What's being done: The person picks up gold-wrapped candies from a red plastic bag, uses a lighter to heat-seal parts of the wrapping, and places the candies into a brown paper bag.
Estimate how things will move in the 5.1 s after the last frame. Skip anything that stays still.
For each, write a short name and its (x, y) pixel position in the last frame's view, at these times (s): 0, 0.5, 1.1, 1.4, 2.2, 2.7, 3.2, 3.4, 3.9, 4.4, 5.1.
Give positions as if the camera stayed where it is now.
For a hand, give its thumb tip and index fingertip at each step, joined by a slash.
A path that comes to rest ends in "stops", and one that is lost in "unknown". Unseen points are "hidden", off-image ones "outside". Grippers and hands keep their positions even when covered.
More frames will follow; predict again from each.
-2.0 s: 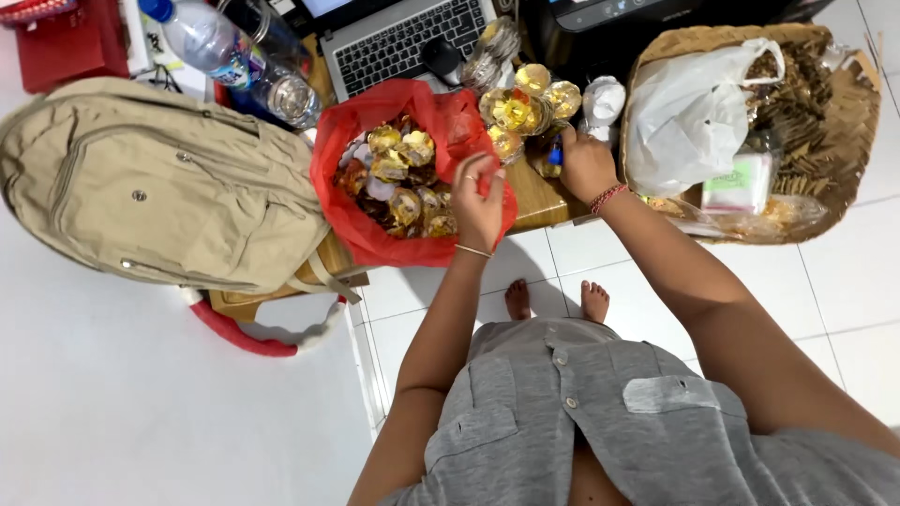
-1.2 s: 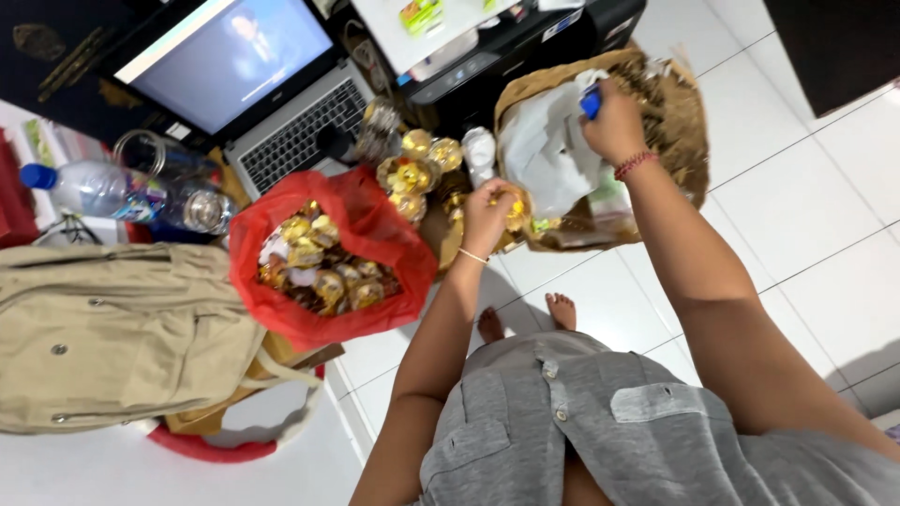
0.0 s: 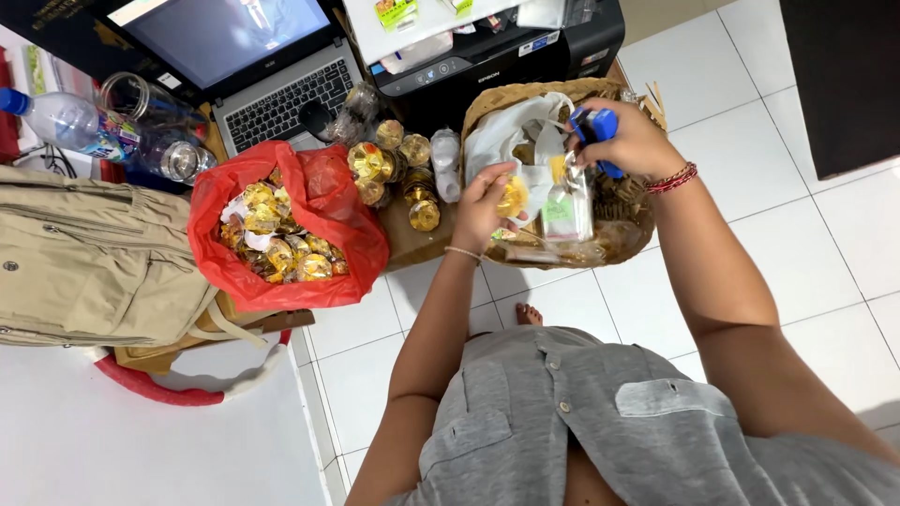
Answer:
blue stapler: (596, 132) (510, 167) (493, 176) (485, 186) (472, 191) (466, 195) (454, 205) (453, 209) (448, 211) (415, 204) (421, 207)
gold foil flower piece: (512, 197) (507, 218) (451, 203) (439, 200) (439, 193) (433, 208) (424, 219) (424, 222) (421, 226) (346, 236) hidden
small clear plastic packet: (565, 171) (516, 215) (457, 205) (444, 201) (442, 193) (438, 204) (428, 219) (428, 221) (423, 225) (346, 236) hidden
left hand: (499, 179)/(508, 163) (515, 202)/(511, 177) (453, 208)/(445, 175) (440, 205)/(434, 182) (436, 204)/(421, 175) (444, 209)/(435, 188) (431, 220)/(428, 202) (431, 221)/(429, 205) (426, 229)/(430, 211) (339, 232)/(339, 218) (305, 205)/(303, 229)
right hand: (578, 162)/(567, 128) (507, 192)/(490, 158) (469, 199)/(470, 172) (458, 213)/(460, 163) (451, 206)/(464, 189) (450, 225)/(444, 180) (439, 238)/(439, 196) (440, 238)/(439, 199) (435, 237)/(442, 209) (405, 233)/(404, 204) (418, 222)/(432, 192)

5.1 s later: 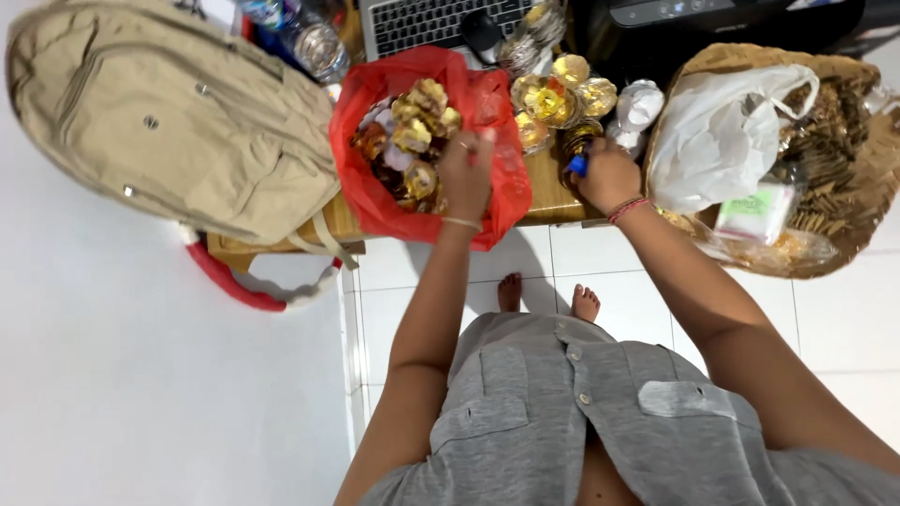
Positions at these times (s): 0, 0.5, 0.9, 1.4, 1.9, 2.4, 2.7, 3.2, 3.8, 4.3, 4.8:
blue stapler: (578, 164) (617, 162) (733, 140) (706, 120) (696, 110) (851, 102) (873, 125) (736, 135) (725, 143) (716, 155) (689, 178)
gold foil flower piece: (587, 174) (582, 171) (576, 169) (554, 172) (580, 155) (672, 157) (722, 179) (707, 177) (664, 160) (660, 162) (664, 174)
small clear plastic packet: hidden hidden hidden hidden hidden (791, 107) (795, 154) (703, 176) (663, 159) (657, 162) (662, 172)
left hand: (491, 133)/(480, 159) (581, 172)/(571, 158) (562, 165)/(568, 153) (536, 165)/(535, 162) (560, 148)/(555, 143) (655, 157)/(660, 120) (700, 169)/(731, 148) (721, 169)/(713, 151) (661, 155)/(653, 121) (645, 171)/(639, 148) (655, 168)/(661, 148)
right hand: (570, 180)/(596, 151) (594, 169)/(610, 154) (705, 140)/(730, 122) (700, 137)/(714, 114) (699, 126)/(701, 103) (801, 110)/(836, 90) (811, 152)/(828, 115) (711, 159)/(715, 123) (680, 159)/(701, 135) (670, 173)/(697, 121) (663, 193)/(673, 164)

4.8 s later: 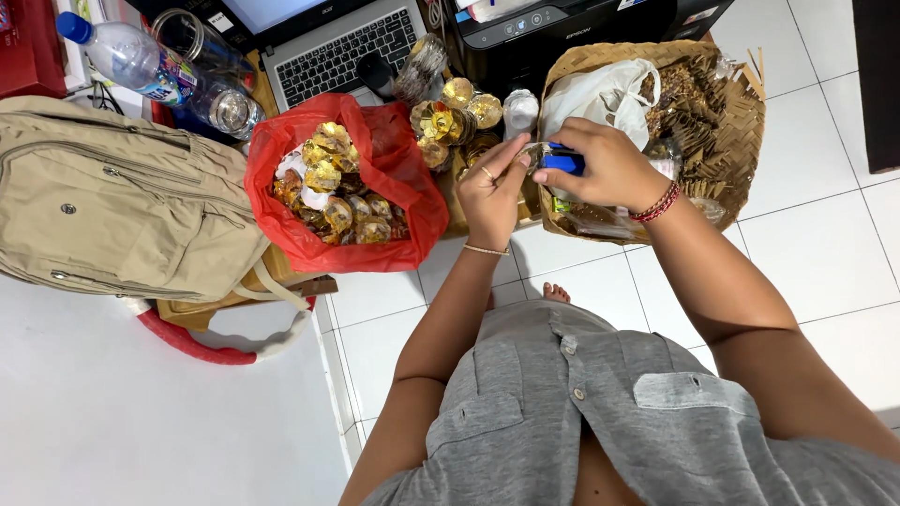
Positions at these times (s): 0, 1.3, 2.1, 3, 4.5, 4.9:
blue stapler: (561, 159) (543, 157) (467, 160) (511, 148) (600, 105) (637, 92)
gold foil flower piece: (532, 159) (515, 179) (361, 181) hidden hidden hidden
gold foil flower piece: (476, 181) (476, 181) (476, 181) (475, 186) (583, 164) (560, 156)
small clear plastic packet: (534, 157) (518, 176) (361, 181) hidden hidden hidden
left hand: (527, 155)/(523, 136) (520, 163)/(523, 152) (351, 182)/(355, 177) (465, 183)/(458, 170) (583, 150)/(585, 149) (552, 150)/(561, 152)
right hand: (541, 176)/(547, 148) (525, 186)/(534, 149) (451, 187)/(456, 158) (502, 152)/(512, 136) (592, 120)/(599, 101) (618, 114)/(622, 90)

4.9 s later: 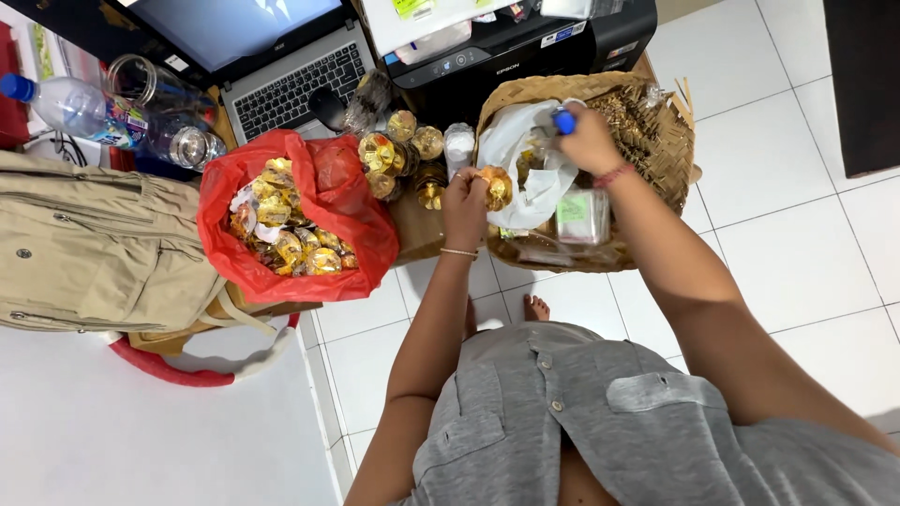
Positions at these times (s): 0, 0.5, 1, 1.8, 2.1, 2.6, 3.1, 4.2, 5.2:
blue stapler: (564, 122) (575, 168) (518, 172) (496, 175) (486, 193) (486, 190) (484, 188) (409, 205) (429, 190)
gold foil flower piece: (492, 187) (514, 185) (460, 198) (439, 194) (435, 193) (438, 193) (436, 191) (363, 220) hidden
small clear plastic packet: (541, 145) (527, 164) (477, 196) (454, 190) (453, 189) (455, 188) (455, 188) (385, 215) hidden
left hand: (479, 184)/(487, 185) (491, 182)/(509, 167) (477, 190)/(475, 185) (458, 198)/(448, 171) (455, 196)/(442, 169) (456, 195)/(445, 169) (452, 186)/(448, 168) (383, 221)/(384, 200) (385, 211)/(381, 218)
right hand: (547, 144)/(551, 121) (542, 191)/(548, 165) (492, 198)/(496, 175) (472, 185)/(480, 166) (468, 212)/(469, 165) (465, 203)/(480, 182) (465, 210)/(468, 162) (405, 237)/(400, 197) (439, 199)/(440, 177)

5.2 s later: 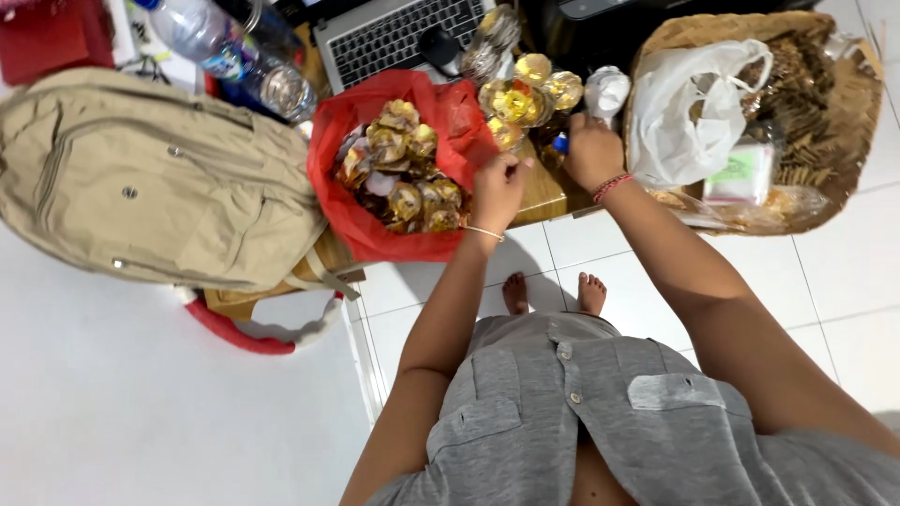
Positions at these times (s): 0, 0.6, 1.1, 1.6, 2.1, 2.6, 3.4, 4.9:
blue stapler: (560, 143) (595, 141) (685, 94) (675, 99) (739, 65) (726, 102) (624, 132) (609, 131)
gold foil flower piece: hidden (558, 166) (608, 140) (617, 131) (611, 136) (656, 143) (558, 150) (546, 155)
small clear plastic packet: hidden hidden hidden hidden (703, 84) (671, 134) (573, 150) (553, 154)
left hand: (529, 161)/(518, 170) (558, 163)/(547, 151) (611, 138)/(596, 124) (623, 127)/(608, 119) (619, 133)/(591, 109) (668, 129)/(653, 118) (570, 145)/(563, 149) (543, 151)/(525, 133)
right hand: (570, 154)/(576, 129) (582, 156)/(593, 131) (680, 114)/(692, 92) (672, 117)/(686, 94) (707, 84)/(726, 60) (689, 135)/(693, 88) (597, 162)/(596, 126) (569, 154)/(583, 117)

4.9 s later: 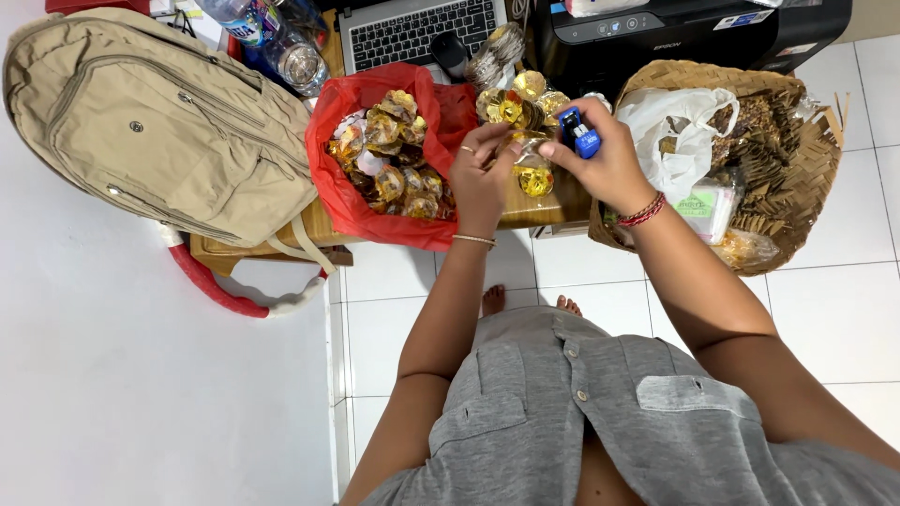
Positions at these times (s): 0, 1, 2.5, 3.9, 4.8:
blue stapler: (579, 134) (558, 154) (515, 156) (510, 22) (558, 67)
red plastic bag of gold pieces: (392, 157) (392, 157) (392, 157) (418, 137) (402, 127)
gold foil flower piece: (520, 148) (520, 154) (483, 170) hidden hidden
small clear plastic packet: (527, 148) (525, 153) (486, 170) hidden hidden
left hand: (519, 144)/(506, 125) (534, 158)/(524, 135) (484, 172)/(485, 153) (337, 195)/(328, 179) (329, 162)/(286, 158)
right hand: (541, 149)/(557, 117) (532, 164)/(548, 151) (498, 183)/(504, 146) (486, 42)/(499, 19) (537, 74)/(554, 64)

